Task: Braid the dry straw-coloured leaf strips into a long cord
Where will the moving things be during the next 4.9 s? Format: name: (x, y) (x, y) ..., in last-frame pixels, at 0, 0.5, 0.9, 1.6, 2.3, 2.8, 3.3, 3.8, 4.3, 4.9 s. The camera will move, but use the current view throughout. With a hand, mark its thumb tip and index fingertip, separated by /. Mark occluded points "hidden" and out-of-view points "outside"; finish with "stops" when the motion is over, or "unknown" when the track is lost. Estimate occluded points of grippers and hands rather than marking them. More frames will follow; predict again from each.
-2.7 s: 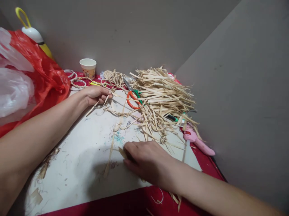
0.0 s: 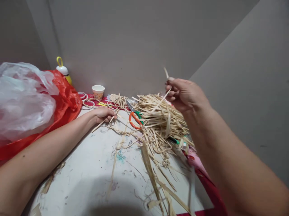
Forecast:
narrow pale leaf strip: (164, 97) (117, 130) (115, 132) (114, 130) (111, 128) (111, 130) (111, 130) (111, 129) (110, 131) (111, 128)
right hand: (162, 83)/(164, 87) (116, 117)/(117, 120) (115, 117)/(116, 120) (114, 116)/(116, 121) (117, 115)/(118, 118) (115, 115)/(119, 118) (116, 116)/(118, 118) (116, 116)/(119, 117) (114, 117)/(117, 117) (114, 115)/(115, 117)

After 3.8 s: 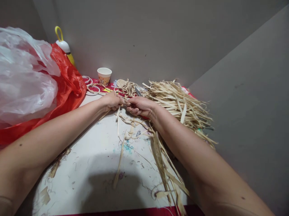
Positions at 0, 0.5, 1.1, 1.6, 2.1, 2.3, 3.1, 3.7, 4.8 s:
narrow pale leaf strip: (118, 118) (118, 120) (118, 116) hidden hidden hidden (113, 122) (112, 123) hidden
right hand: (125, 103)/(128, 105) (123, 104)/(126, 105) (122, 102)/(124, 104) (122, 99)/(128, 101) (124, 100)/(130, 100) (124, 100)/(128, 99) (122, 106)/(121, 107) (121, 108)/(123, 110) (124, 107)/(126, 108)

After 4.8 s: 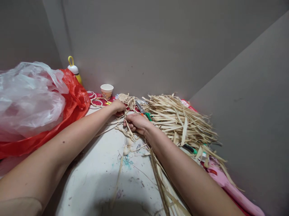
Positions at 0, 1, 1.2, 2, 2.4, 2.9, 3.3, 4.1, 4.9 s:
left hand: (125, 112)/(126, 112) (121, 116)/(121, 113) (124, 120)/(124, 118) (125, 121)/(127, 125) (124, 120)/(122, 122) (127, 119)/(121, 121) unknown
right hand: (125, 120)/(126, 121) (124, 120)/(126, 121) (124, 120)/(125, 120) (124, 119)/(125, 120) (123, 120)/(125, 121) (123, 119)/(125, 122) (125, 122)/(125, 124) (128, 121)/(130, 123) (125, 125)/(123, 130)

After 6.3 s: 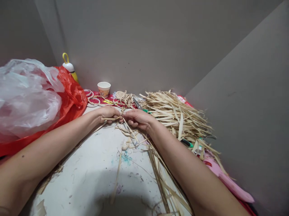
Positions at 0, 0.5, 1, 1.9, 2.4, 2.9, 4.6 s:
left hand: (122, 116)/(121, 119) (123, 119)/(117, 118) (122, 119)/(117, 119) (120, 118)/(118, 121) (122, 123)/(123, 124) (129, 135)/(128, 135) (123, 119)/(122, 121)
right hand: (122, 116)/(122, 118) (122, 120)/(124, 120) (121, 119)/(123, 120) (121, 118)/(126, 119) (120, 118)/(129, 118) (122, 120)/(127, 120) (122, 121)/(125, 121)

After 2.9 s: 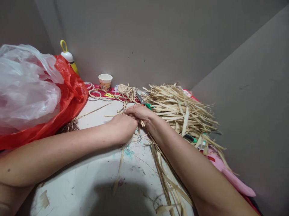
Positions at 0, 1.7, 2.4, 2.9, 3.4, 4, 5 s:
left hand: (132, 129)/(131, 129) (125, 112)/(124, 114) (124, 113)/(123, 116) (126, 114)/(126, 116) (126, 114)/(122, 113) (126, 111)/(123, 111) (126, 113)/(126, 114)
right hand: (124, 114)/(129, 113) (124, 114)/(127, 114) (128, 114)/(132, 116) (126, 114)/(127, 117) (125, 119)/(126, 124) (129, 105)/(129, 110) (125, 111)/(130, 114)

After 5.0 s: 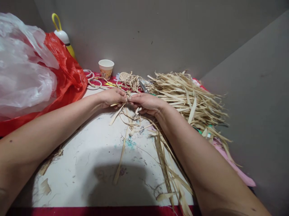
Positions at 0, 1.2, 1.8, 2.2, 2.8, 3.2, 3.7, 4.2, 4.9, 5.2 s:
left hand: (128, 103)/(128, 103) (130, 110)/(131, 107) (128, 101)/(127, 102) (127, 103)/(126, 104) (127, 106)/(124, 105) (129, 105)/(124, 104) (129, 106)/(124, 104) (129, 106)/(125, 105) (128, 106)/(122, 102) (129, 104)/(122, 101)
right hand: (127, 101)/(133, 103) (127, 104)/(133, 102) (129, 104)/(133, 102) (128, 106)/(133, 105) (130, 107)/(133, 110) (131, 106)/(134, 109) (132, 108)/(133, 111) (129, 108)/(134, 114) (125, 125)/(133, 131) (147, 82)/(149, 92)

